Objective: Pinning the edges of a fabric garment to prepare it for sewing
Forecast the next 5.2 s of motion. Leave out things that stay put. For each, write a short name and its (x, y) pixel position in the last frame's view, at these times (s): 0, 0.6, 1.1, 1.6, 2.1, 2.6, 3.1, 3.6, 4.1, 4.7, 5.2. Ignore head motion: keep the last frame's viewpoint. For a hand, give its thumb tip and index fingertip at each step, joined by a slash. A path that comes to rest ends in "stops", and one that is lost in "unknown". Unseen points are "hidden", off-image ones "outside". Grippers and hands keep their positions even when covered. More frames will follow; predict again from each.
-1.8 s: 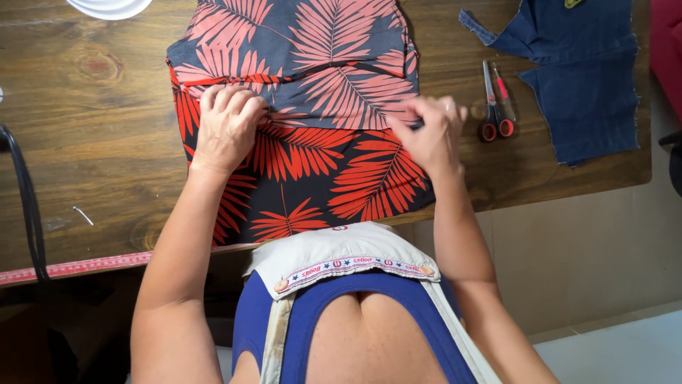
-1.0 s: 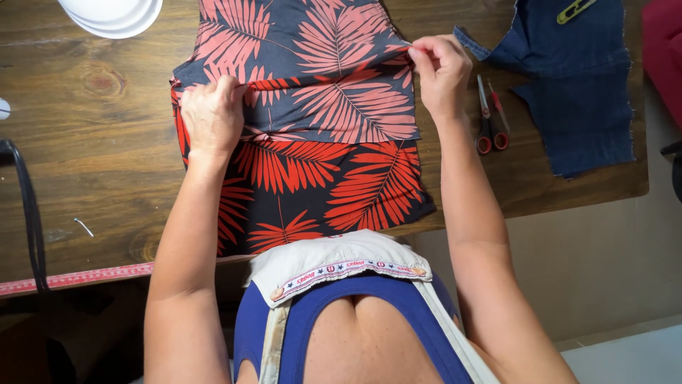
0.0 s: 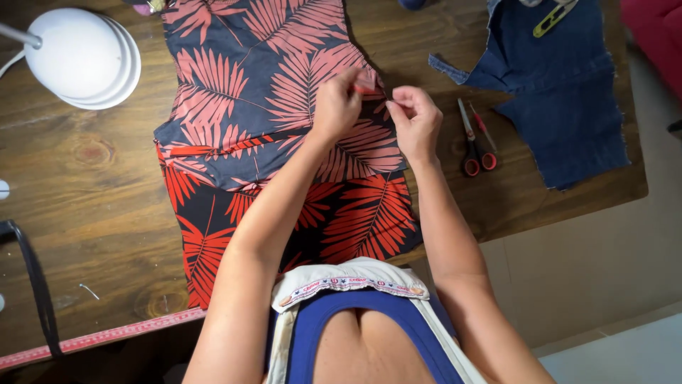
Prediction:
left hand: (360, 84)/(371, 78) (365, 59)/(342, 86) (361, 67)/(337, 92) (359, 68)/(338, 91) (354, 64)/(335, 88) (353, 64)/(335, 88) (355, 65)/(337, 90) (355, 65)/(333, 91) (364, 88)/(368, 72) (369, 80)/(371, 72) (363, 78)/(368, 77)
right hand: (388, 101)/(391, 94) (361, 119)/(370, 126) (369, 113)/(375, 99) (367, 107)/(373, 95) (380, 110)/(372, 88) (375, 94)/(380, 86) (383, 84)/(384, 81) (377, 92)/(379, 82) (381, 87)/(385, 82) (382, 82)/(378, 71) (385, 82)/(387, 83)

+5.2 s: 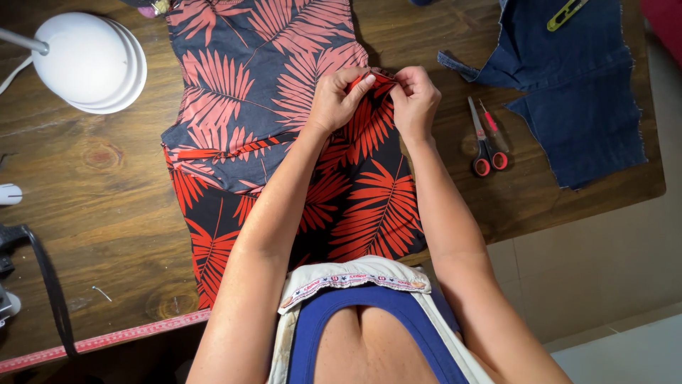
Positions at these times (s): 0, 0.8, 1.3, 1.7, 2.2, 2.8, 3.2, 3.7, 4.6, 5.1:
red and black leaf-print garment: (287, 148) (282, 146) (284, 139) (277, 137) (274, 138) (272, 137) (271, 139) (276, 145) stops
left hand: (372, 77)/(377, 75) (384, 80)/(382, 71) (381, 74)/(383, 74) (376, 67)/(375, 74) (370, 54)/(367, 65) (356, 62)/(356, 67) (350, 58)/(354, 59) (355, 80)/(353, 71) (360, 144)/(354, 139) (349, 154)/(358, 149)
right hand: (394, 80)/(396, 80) (404, 83)/(401, 83) (400, 76)/(395, 87) (392, 90)/(391, 92) (388, 91)/(389, 89) (366, 113)/(363, 107) (359, 117)/(357, 115) (379, 107)/(380, 95) (370, 92)/(378, 88) (380, 77)/(386, 67)

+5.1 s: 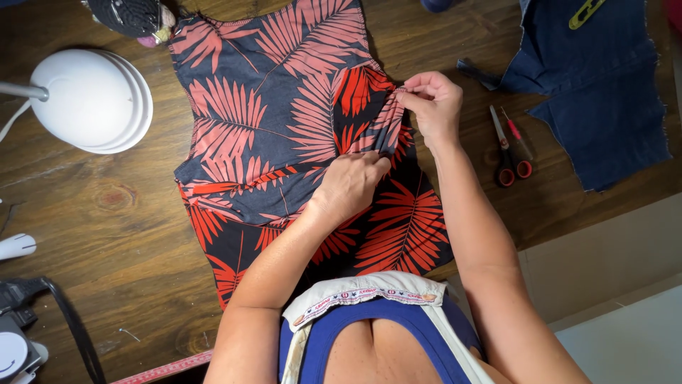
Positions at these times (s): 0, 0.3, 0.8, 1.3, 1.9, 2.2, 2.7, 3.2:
left hand: (372, 178)/(381, 172) (378, 100)/(370, 82) (403, 104)/(400, 100) (393, 86)/(404, 72) (391, 96)/(391, 88) (388, 87)/(401, 82) (394, 94)/(393, 85) (380, 99)/(383, 87)

